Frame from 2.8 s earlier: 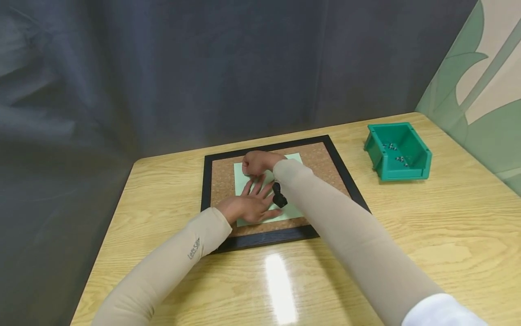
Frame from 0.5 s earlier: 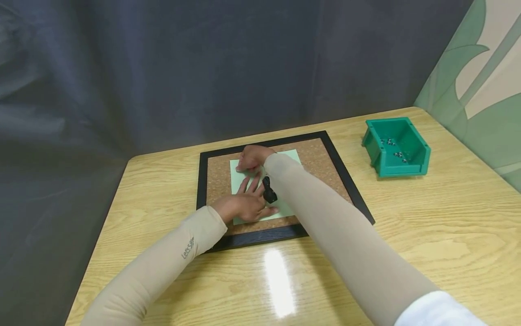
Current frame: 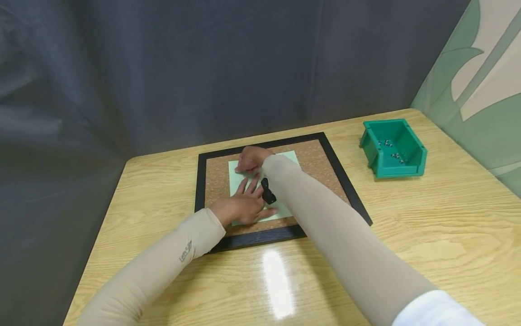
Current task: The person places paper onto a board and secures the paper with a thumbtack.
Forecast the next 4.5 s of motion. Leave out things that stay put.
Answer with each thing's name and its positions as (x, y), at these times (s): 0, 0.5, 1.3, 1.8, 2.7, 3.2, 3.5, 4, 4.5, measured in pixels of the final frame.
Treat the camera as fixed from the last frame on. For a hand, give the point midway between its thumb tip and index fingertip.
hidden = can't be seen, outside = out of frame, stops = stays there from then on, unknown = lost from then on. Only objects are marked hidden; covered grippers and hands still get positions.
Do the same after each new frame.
left hand: (279, 204) (265, 218) (253, 233) (253, 233) unknown

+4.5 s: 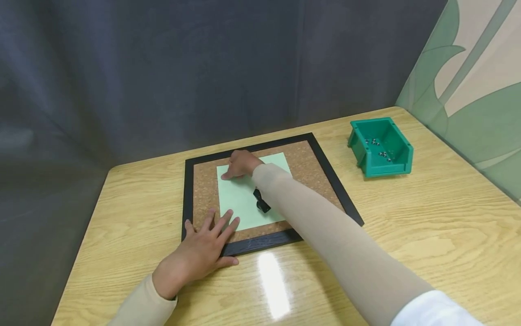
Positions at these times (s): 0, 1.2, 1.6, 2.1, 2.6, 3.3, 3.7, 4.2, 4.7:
right hand: (231, 172) (234, 176) (234, 175) (234, 192) (244, 205) (278, 232) (289, 231) (297, 234) (301, 235)

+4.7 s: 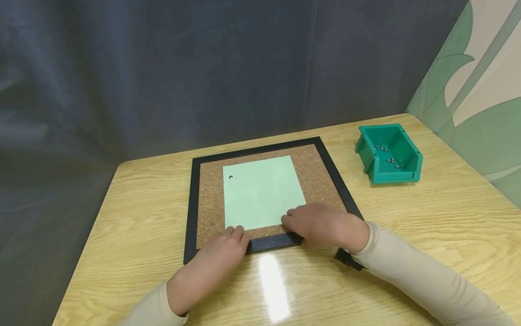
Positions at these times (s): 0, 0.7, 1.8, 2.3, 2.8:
left hand: (245, 244) (246, 245) (246, 246) (247, 242) (246, 232)
right hand: (305, 238) (304, 238) (302, 236) (298, 232) (294, 222)

